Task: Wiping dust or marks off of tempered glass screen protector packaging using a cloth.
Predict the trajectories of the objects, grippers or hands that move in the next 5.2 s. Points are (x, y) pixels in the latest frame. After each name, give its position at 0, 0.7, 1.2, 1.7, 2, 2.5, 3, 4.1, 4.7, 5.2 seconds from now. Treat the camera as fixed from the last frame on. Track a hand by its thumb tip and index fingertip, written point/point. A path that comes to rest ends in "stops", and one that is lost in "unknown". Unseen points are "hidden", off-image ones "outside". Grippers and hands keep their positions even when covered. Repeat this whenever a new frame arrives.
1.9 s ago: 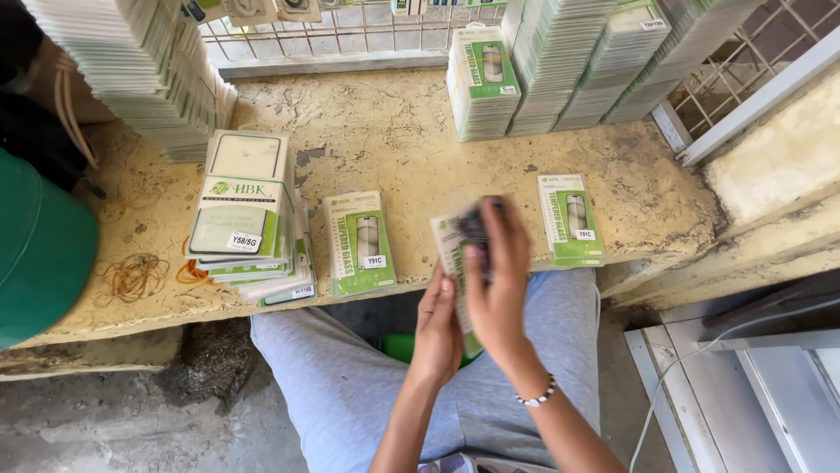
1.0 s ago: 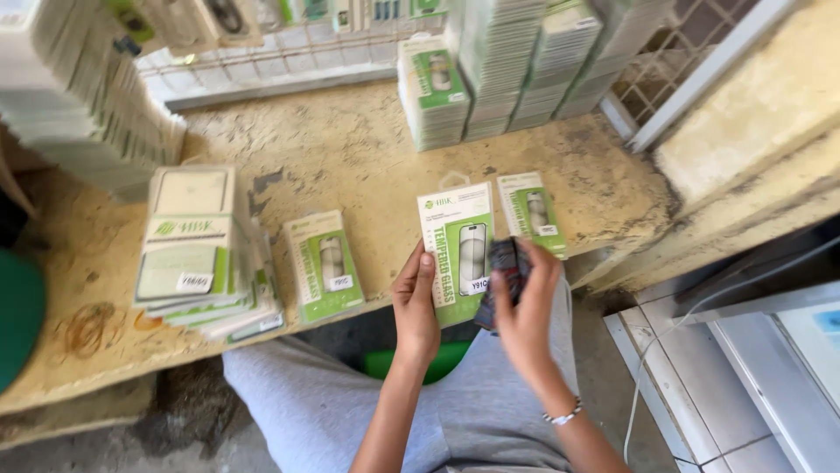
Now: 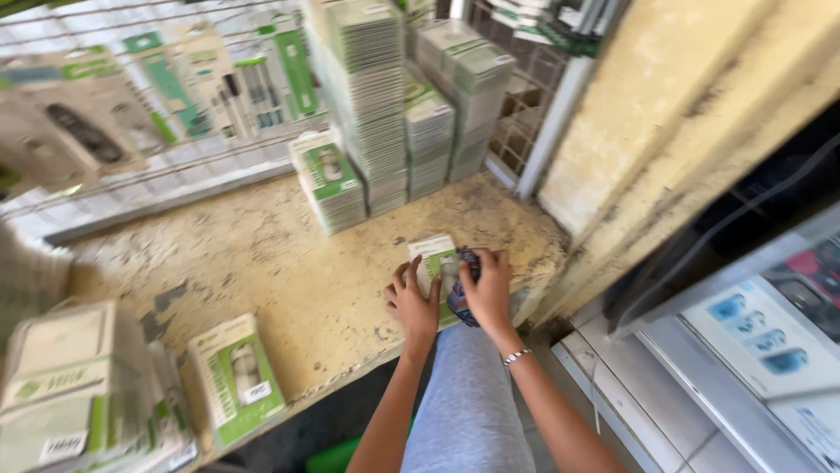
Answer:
dark striped cloth: (463, 282) (308, 403) (327, 403) (401, 370) (325, 397) (303, 373) (349, 345) (313, 429) (311, 453) (305, 447)
green and white screen protector package: (239, 378) (247, 366) (263, 353) (361, 385) (358, 388) (339, 426) (332, 428) (322, 396) (307, 413) (315, 400)
left hand: (440, 277)/(419, 260) (245, 390)/(222, 372) (269, 362)/(224, 354) (335, 386)/(339, 351) (311, 386)/(348, 371) (283, 413)/(338, 388) (285, 414)/(347, 387) (279, 400)/(333, 367) (258, 418)/(336, 370) (260, 405)/(343, 373)
right hand: (461, 266)/(470, 255) (261, 381)/(279, 357) (283, 381)/(301, 358) (385, 347)/(403, 320) (322, 418)/(308, 387) (306, 378)/(287, 356) (344, 339)/(333, 317) (325, 446)/(306, 411) (313, 472)/(298, 434) (305, 463)/(287, 427)

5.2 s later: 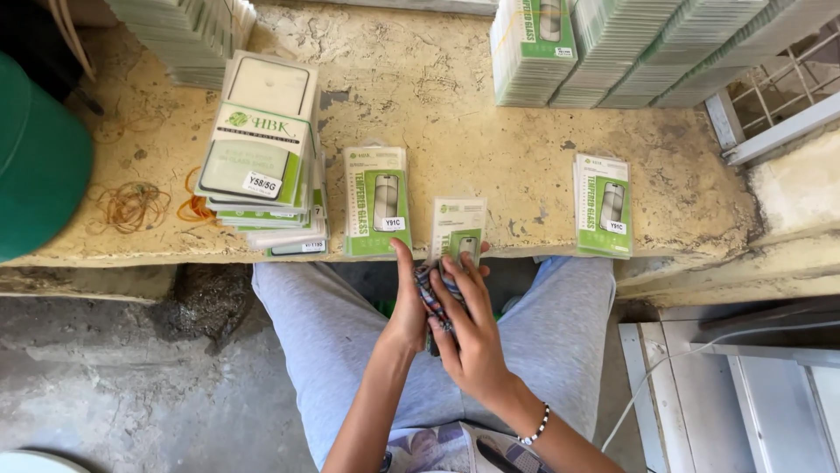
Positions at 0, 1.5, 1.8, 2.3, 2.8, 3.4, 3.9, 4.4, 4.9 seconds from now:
dark striped cloth: (436, 292) (472, 276) (463, 265) (491, 226) (525, 313) (467, 292) (470, 317) (509, 344) (425, 346)
green and white screen protector package: (457, 256) (460, 267) (449, 260) (458, 262) (420, 236) (428, 245) (468, 253) (474, 251) (440, 254)
left hand: (402, 237)/(479, 245) (437, 250)/(473, 254) (434, 237)/(456, 246) (435, 238)/(452, 248) (394, 214)/(417, 198) (418, 224)/(444, 208) (456, 241)/(482, 223) (466, 243)/(432, 215) (441, 256)/(466, 223)
right hand: (429, 305)/(427, 267) (476, 274)/(469, 234) (446, 272)/(472, 224) (483, 206)/(483, 190) (507, 291)/(506, 274) (460, 299)/(456, 267) (470, 338)/(452, 290) (515, 325)/(510, 279) (416, 353)/(402, 320)

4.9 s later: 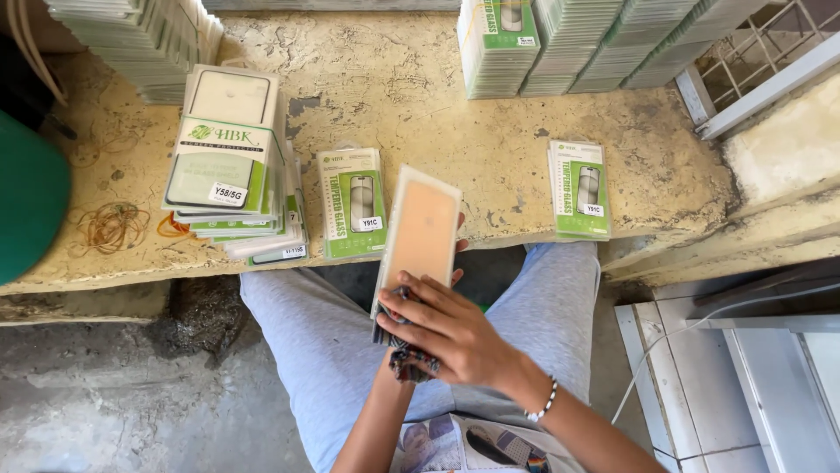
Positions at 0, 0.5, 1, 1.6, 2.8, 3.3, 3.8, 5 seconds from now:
dark striped cloth: (406, 339) (398, 341) (484, 224) (458, 247) (461, 281) (509, 238) (471, 319) (440, 253)
green and white screen protector package: (419, 250) (428, 268) (446, 293) (439, 292) (446, 258) (449, 268) (408, 256) (452, 290)
left hand: (419, 251)/(442, 218) (376, 244)/(432, 214) (440, 272)/(436, 253) (443, 284)/(460, 277) (446, 273)/(459, 220) (452, 278)/(465, 242) (404, 240)/(375, 206) (401, 251)/(447, 242)
right hand: (398, 347)/(380, 315) (395, 354)/(373, 319) (476, 211)/(474, 170) (444, 260)/(426, 230) (447, 307)/(424, 269) (512, 222)/(494, 196) (459, 299)/(460, 275) (426, 258)/(406, 233)

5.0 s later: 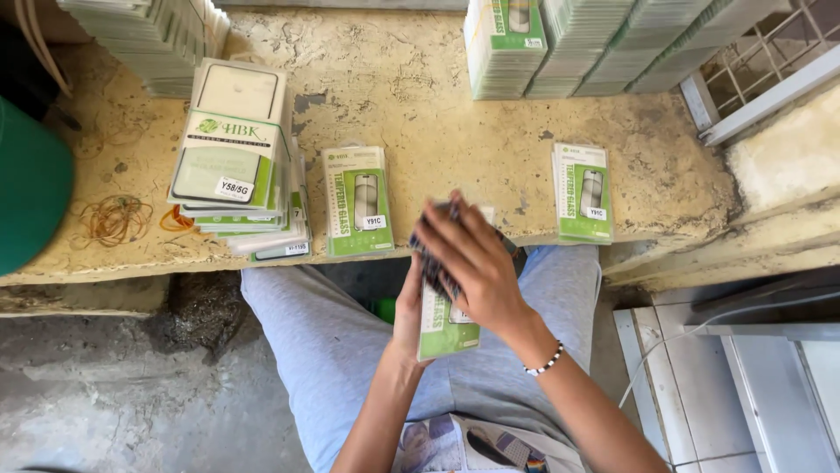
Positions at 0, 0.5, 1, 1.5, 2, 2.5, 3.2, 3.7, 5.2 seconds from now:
dark striped cloth: (442, 252) (421, 284) (419, 248) (449, 212) (411, 342) (424, 248) (460, 292) (497, 211) (437, 231)
green and white screen protector package: (453, 289) (433, 267) (442, 275) (430, 278) (402, 245) (425, 263) (443, 237) (477, 240) (592, 205)
left hand: (403, 250)/(448, 241) (386, 238)/(441, 226) (388, 255)/(424, 257) (400, 257)/(433, 260) (362, 233)/(397, 199) (372, 231)/(414, 197) (398, 230)/(400, 199) (466, 213)/(470, 177) (361, 206)/(351, 186)
right hand: (428, 257)/(409, 232) (416, 285)/(390, 270) (406, 250)/(384, 221) (438, 217)/(450, 171) (411, 353)/(392, 315) (417, 252)/(409, 203) (463, 294)/(459, 253) (492, 209)/(493, 165) (423, 191)/(420, 198)

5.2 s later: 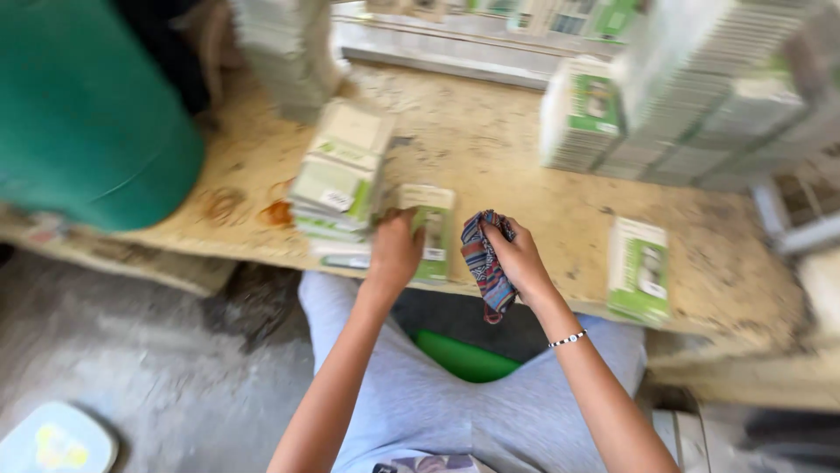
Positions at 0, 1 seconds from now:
dark striped cloth: (487, 263) (525, 280)
green and white screen protector package: (427, 231) (505, 220)
left hand: (421, 230)/(417, 211) (482, 227)/(462, 201)
right hand: (481, 225)/(477, 230) (519, 239)/(517, 237)

